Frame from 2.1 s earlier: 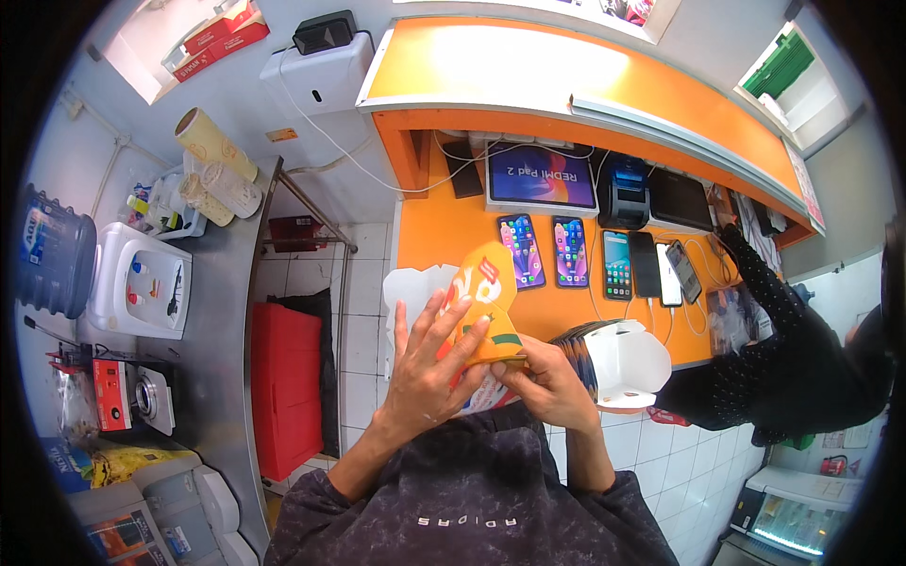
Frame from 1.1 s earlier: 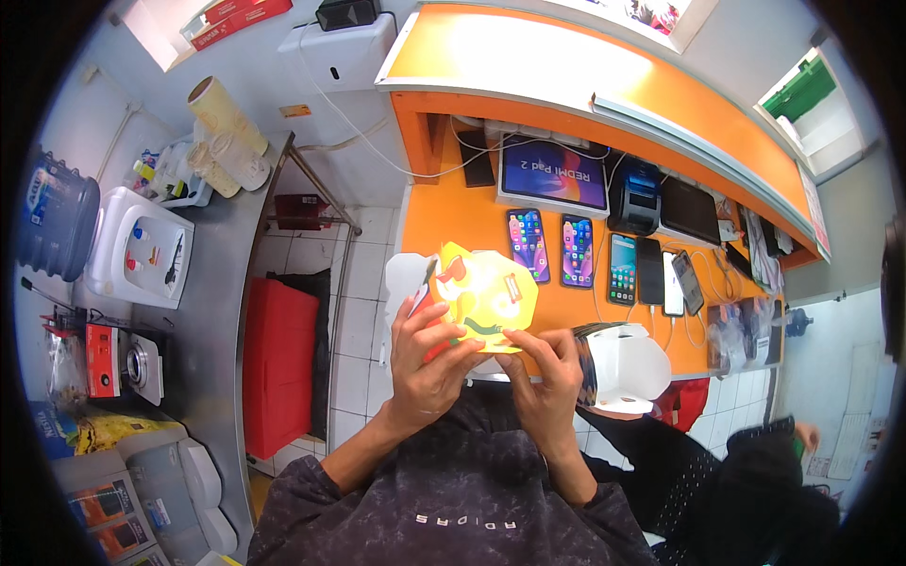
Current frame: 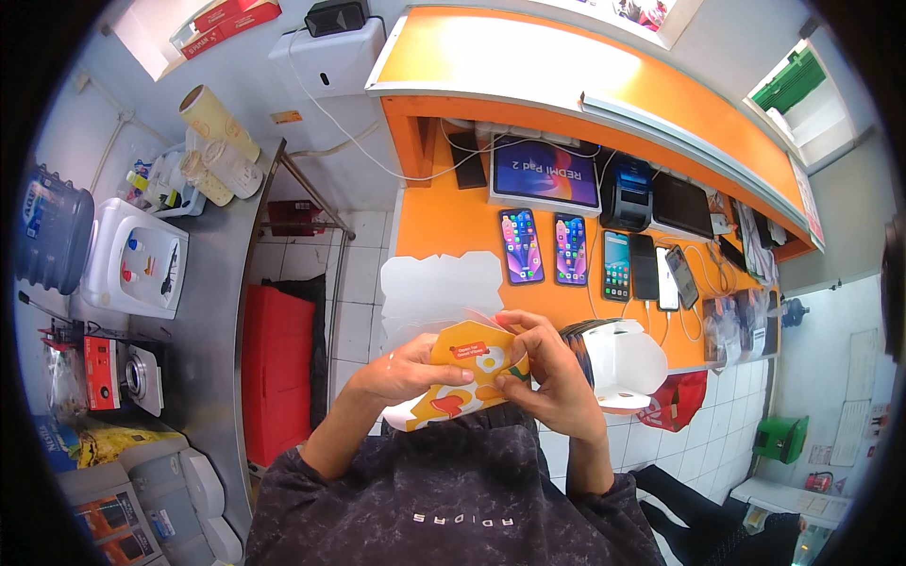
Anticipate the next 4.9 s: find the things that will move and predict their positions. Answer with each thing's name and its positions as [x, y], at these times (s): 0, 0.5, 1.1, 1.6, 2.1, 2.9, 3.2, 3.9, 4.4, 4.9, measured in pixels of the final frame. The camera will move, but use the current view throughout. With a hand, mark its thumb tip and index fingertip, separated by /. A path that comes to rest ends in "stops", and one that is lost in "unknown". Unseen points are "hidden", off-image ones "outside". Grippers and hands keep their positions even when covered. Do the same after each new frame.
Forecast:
colorful printed paper food box: [464, 371] [462, 374] [465, 355] [464, 305] [468, 311] [469, 324] [470, 327] [473, 315] [469, 315] [455, 276]
left hand: [470, 376]/[489, 358] [468, 381]/[487, 358] [459, 368]/[479, 334] [436, 290]/[459, 279] [450, 306]/[468, 291] [456, 323]/[465, 296] [463, 331]/[471, 302] [465, 327]/[469, 297] [468, 336]/[474, 302] [466, 355]/[481, 322]
right hand: [497, 380]/[512, 360] [502, 388]/[517, 360] [504, 361]/[515, 336] [468, 377]/[471, 331] [468, 381]/[461, 355] [477, 398]/[476, 346] [481, 380]/[473, 350] [487, 353]/[498, 355] [491, 341]/[516, 324] [496, 363]/[551, 299]

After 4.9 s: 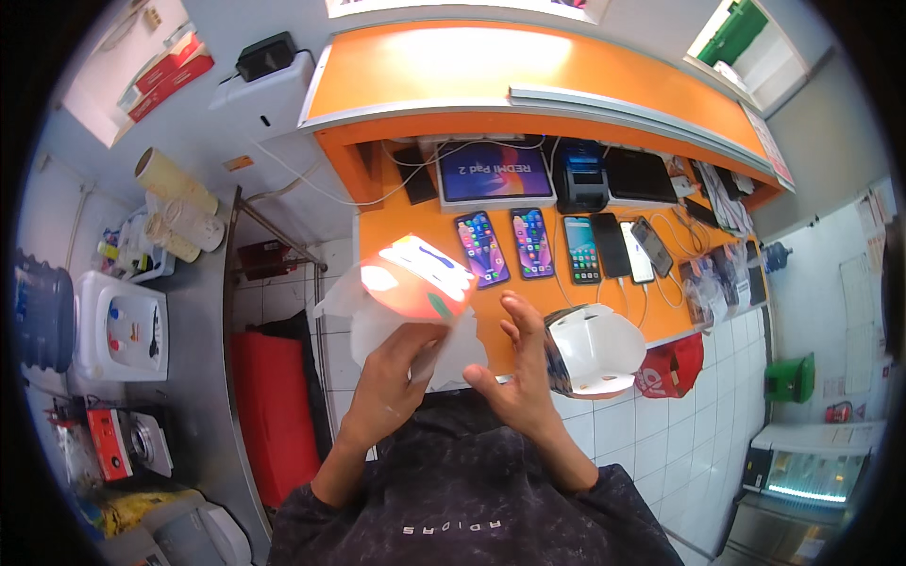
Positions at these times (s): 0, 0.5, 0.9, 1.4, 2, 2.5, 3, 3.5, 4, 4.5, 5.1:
colorful printed paper food box: [411, 294] [595, 324] [644, 357] [627, 353] [620, 342] [617, 343] [618, 329] [616, 323] [605, 311] [604, 312] [607, 331]
stack of nested paper food boxes: [592, 351] [592, 351] [592, 351] [569, 367] [560, 361] [563, 363] [572, 360] [568, 353] [561, 349] [558, 346] [570, 356]
left hand: [436, 369]/[443, 335] [537, 419]/[551, 407] [577, 324]/[580, 297] [590, 321]/[574, 313] [584, 310]/[572, 302] [573, 317]/[579, 299] [565, 321]/[579, 295] [563, 304]/[570, 281] [553, 303]/[564, 280] [555, 294]/[563, 278] [566, 309]/[580, 289]
right hand: [463, 372]/[508, 300] [645, 338]/[645, 315] [686, 350]/[680, 325] [657, 353]/[661, 335] [654, 344]/[662, 331] [656, 336]/[661, 327] [662, 315]/[661, 314] [628, 383]/[618, 356] [616, 360]/[613, 362] [613, 364]/[618, 367] [589, 358]/[597, 346]

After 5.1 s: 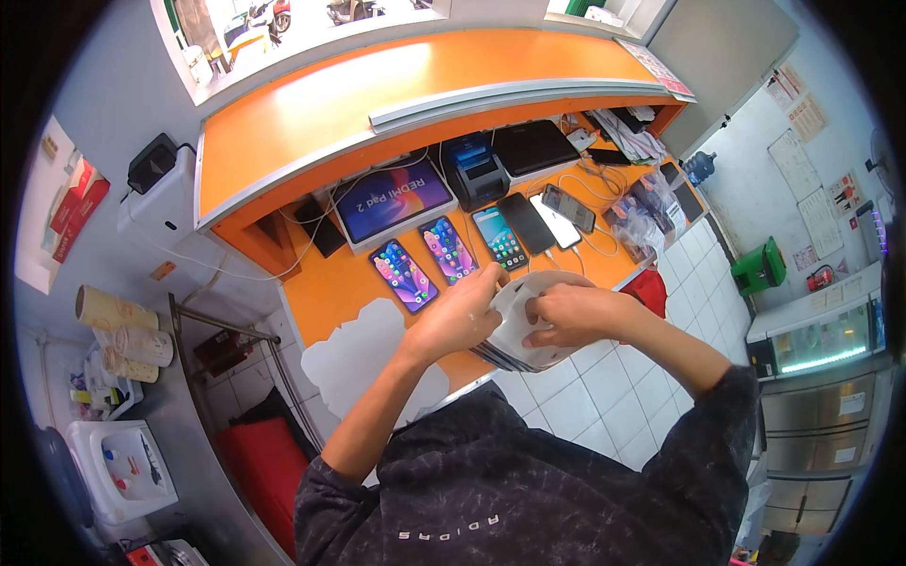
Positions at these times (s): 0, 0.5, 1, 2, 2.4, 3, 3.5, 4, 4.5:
colorful printed paper food box: [360, 359] [360, 359] [360, 359] [374, 372] [374, 373] [338, 338] [329, 379] [339, 353] [352, 370]
left hand: [492, 307]/[500, 283] [492, 313]/[494, 292] [508, 293]/[501, 286] [371, 419]/[339, 410] [369, 417]/[333, 407] [371, 416]/[370, 399] [404, 384]/[377, 346] [392, 390]/[385, 370] [392, 391]/[374, 376]
right hand: [535, 342]/[541, 327] [529, 352]/[502, 329] [531, 352]/[510, 329] [407, 367]/[414, 329] [410, 363]/[415, 324] [403, 331]/[384, 311] [408, 384]/[383, 368] [402, 386]/[389, 359] [404, 371]/[393, 361]

